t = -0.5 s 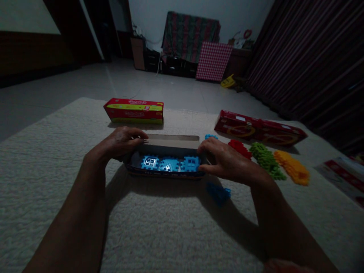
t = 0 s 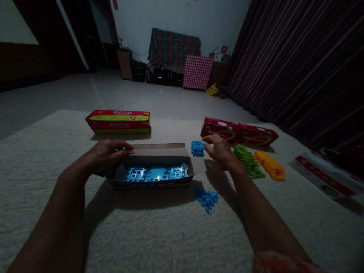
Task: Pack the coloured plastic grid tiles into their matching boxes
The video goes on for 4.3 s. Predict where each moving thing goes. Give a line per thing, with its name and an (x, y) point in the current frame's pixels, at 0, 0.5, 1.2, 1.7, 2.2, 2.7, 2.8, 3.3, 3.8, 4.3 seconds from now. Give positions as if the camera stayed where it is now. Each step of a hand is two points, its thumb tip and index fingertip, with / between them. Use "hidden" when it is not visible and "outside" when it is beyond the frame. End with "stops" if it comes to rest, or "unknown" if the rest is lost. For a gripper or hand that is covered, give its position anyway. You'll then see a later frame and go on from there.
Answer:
blue arch tile: hidden hidden (201, 155) (210, 164) (210, 163) (162, 154) (147, 161) (134, 172) stops
left hand: (128, 151)/(132, 152) (127, 151)/(131, 152) (128, 150)/(131, 151) (126, 151)/(130, 151) (127, 151)/(130, 152) (120, 151)/(133, 148) (119, 151)/(133, 147) (120, 151)/(134, 148) (122, 151)/(133, 148) (124, 150)/(131, 149)

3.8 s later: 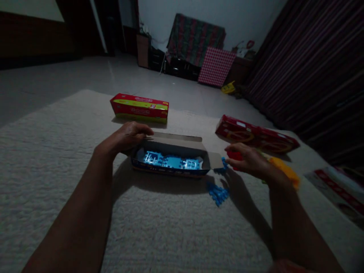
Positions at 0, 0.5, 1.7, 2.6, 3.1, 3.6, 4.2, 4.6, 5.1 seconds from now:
blue arch tile: hidden (224, 162) (174, 161) stops
blue arch tile: hidden hidden hidden (224, 162) (200, 154) (191, 164) stops
blue arch tile: hidden hidden hidden hidden hidden hidden (224, 165) (224, 162) (229, 153)
right hand: (226, 159)/(225, 152) (227, 167)/(224, 162) (191, 156)/(194, 150) (227, 167)/(224, 162) (207, 165)/(208, 158) (212, 161)/(213, 155) (225, 171)/(222, 166) (229, 169)/(225, 163) (229, 161)/(231, 156)

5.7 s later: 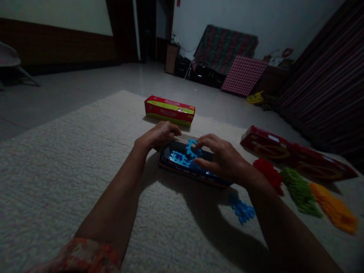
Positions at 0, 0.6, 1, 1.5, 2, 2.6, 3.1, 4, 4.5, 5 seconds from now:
blue arch tile: (193, 149) (177, 157) (177, 157) (177, 157) (177, 157) (177, 157) (177, 157) hidden hidden hidden
blue arch tile: hidden hidden (249, 181) (247, 182) (234, 155) (196, 163) stops
blue arch tile: (248, 185) (248, 185) (248, 185) (248, 185) (248, 185) (248, 185) (248, 185) (246, 163) (222, 163) (218, 169)
right hand: (197, 160)/(195, 152) (204, 153)/(204, 149) (255, 178)/(253, 177) (251, 186)/(247, 182) (237, 166)/(239, 158) (207, 165)/(209, 156) (251, 178)/(247, 172) (249, 173)/(249, 163) (226, 173)/(225, 164) (257, 177)/(256, 175)

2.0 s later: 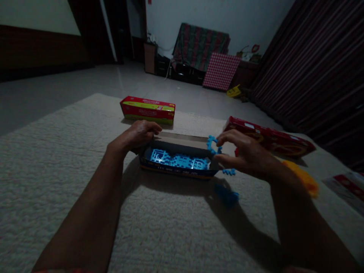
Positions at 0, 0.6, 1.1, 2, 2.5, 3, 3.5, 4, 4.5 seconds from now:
blue arch tile: (213, 146) (179, 159) (181, 160) (181, 160) (181, 160) (181, 160) hidden hidden hidden
blue arch tile: (229, 172) (229, 172) (229, 172) (224, 151) (204, 155) (201, 162) stops
blue triangular grid tile: (227, 195) (227, 195) (227, 195) (227, 195) (227, 195) (227, 195) (226, 195) (229, 185) (227, 182)
right hand: (216, 156)/(217, 148) (189, 159)/(189, 151) (232, 165)/(229, 160) (227, 161)/(226, 151) (207, 164)/(206, 156) (234, 163)/(233, 162) (236, 203)/(229, 197) (239, 185)/(234, 187) (228, 186)/(227, 182)

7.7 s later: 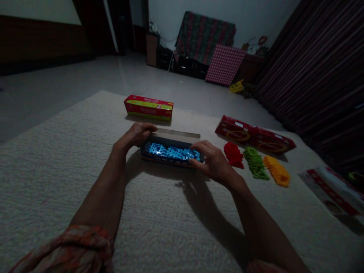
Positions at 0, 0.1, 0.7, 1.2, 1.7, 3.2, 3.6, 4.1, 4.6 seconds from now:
left hand: (148, 133)/(157, 132) (148, 133)/(157, 131) (138, 126)/(146, 121) (134, 134)/(131, 129) (149, 137)/(146, 129) (146, 140)/(149, 127) (149, 140)/(150, 137) (150, 141)/(151, 139) (151, 142)/(151, 140)
right hand: (193, 160)/(191, 152) (183, 155)/(181, 147) (214, 146)/(213, 141) (221, 150)/(217, 147) (202, 151)/(202, 146) (202, 151)/(202, 148) (199, 152)/(198, 149) (198, 152)/(197, 150) (198, 153)/(197, 153)

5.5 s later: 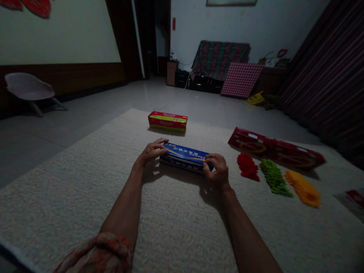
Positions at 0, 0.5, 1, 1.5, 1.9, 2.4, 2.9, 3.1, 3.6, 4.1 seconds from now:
blue cardboard toothpaste box: (185, 158) (187, 156) (201, 138) (203, 138) (204, 136) (205, 133) (205, 130) stops
left hand: (167, 152)/(167, 151) (168, 153)/(169, 149) (186, 137)/(189, 133) (185, 139)/(185, 140) (191, 146)/(192, 146) (196, 145)/(199, 142) (196, 140)/(199, 138) (197, 141)/(199, 139) (221, 144)/(227, 145) (232, 142)/(237, 144)
right hand: (205, 164)/(205, 164) (209, 166)/(204, 159) (217, 144)/(213, 139) (219, 148)/(221, 147) (207, 153)/(204, 150) (209, 148)/(209, 144) (209, 145)/(209, 140) (208, 145)/(208, 141) (263, 149)/(257, 144) (268, 155)/(263, 150)

